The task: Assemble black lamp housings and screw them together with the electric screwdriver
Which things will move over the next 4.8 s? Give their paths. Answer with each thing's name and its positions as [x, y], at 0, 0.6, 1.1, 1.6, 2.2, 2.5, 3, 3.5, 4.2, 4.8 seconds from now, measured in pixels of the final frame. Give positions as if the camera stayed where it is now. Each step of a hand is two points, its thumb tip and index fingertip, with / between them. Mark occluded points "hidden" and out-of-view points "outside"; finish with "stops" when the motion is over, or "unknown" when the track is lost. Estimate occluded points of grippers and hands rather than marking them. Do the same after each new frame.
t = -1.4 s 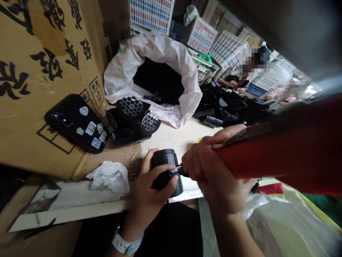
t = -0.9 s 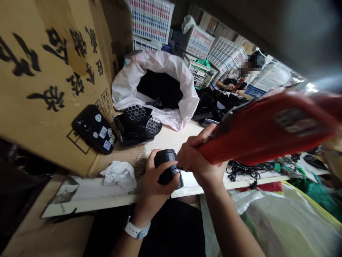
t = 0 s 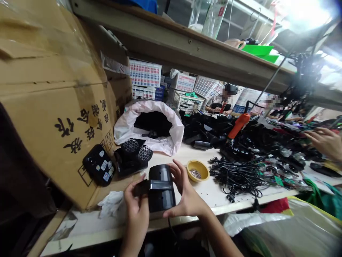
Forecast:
orange electric screwdriver: [239, 126] [239, 126] [239, 126] [239, 126] [239, 126] [239, 126] [239, 126] [225, 139] [202, 147] [203, 148]
left hand: [142, 191]/[136, 181] [162, 188]/[164, 187] [163, 187]/[164, 187] [163, 187]/[164, 186] [164, 190]/[165, 186] [163, 189]/[166, 184] [165, 188]/[166, 188] [164, 189]/[167, 190] [165, 189]/[167, 189] [165, 189]/[168, 187]
right hand: [164, 220]/[174, 160] [164, 216]/[167, 166] [188, 169]/[191, 167] [188, 164]/[190, 164] [167, 187]/[170, 186] [165, 187]/[170, 184] [189, 166]/[207, 157] [210, 146]/[211, 138] [182, 155]/[189, 151] [183, 155]/[190, 151]

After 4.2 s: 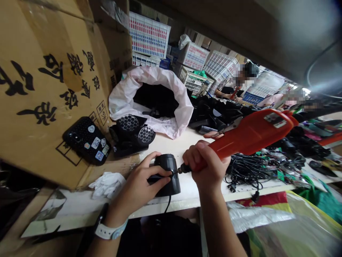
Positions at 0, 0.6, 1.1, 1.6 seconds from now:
orange electric screwdriver: [243, 138] [246, 141] [235, 144] [216, 142]
right hand: [198, 143]/[208, 139] [200, 143]/[210, 139] [190, 146]/[205, 144] [179, 147]/[191, 147]

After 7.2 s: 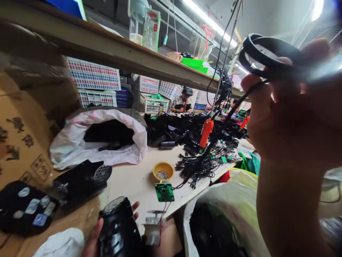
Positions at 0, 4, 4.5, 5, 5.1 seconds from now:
black lamp housing with honeycomb lens: hidden [117, 246] [115, 247] [125, 247] [125, 248]
circuit board and motor with power cord: [164, 194] outside [146, 245] outside outside

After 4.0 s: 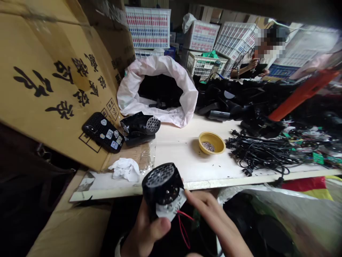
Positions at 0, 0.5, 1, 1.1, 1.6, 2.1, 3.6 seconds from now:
black lamp housing with honeycomb lens: [163, 189] [161, 188] [170, 193] [170, 194] [169, 191] [164, 187] [165, 193]
circuit board and motor with power cord: [179, 212] [188, 202] [172, 215] [172, 215] [171, 210] [168, 203] [175, 210]
left hand: [163, 217]/[168, 185] [153, 183]/[159, 173] [160, 207]/[159, 172] [159, 205]/[160, 172] [168, 219]/[166, 177] [164, 202]/[157, 173] [174, 204]/[148, 178]

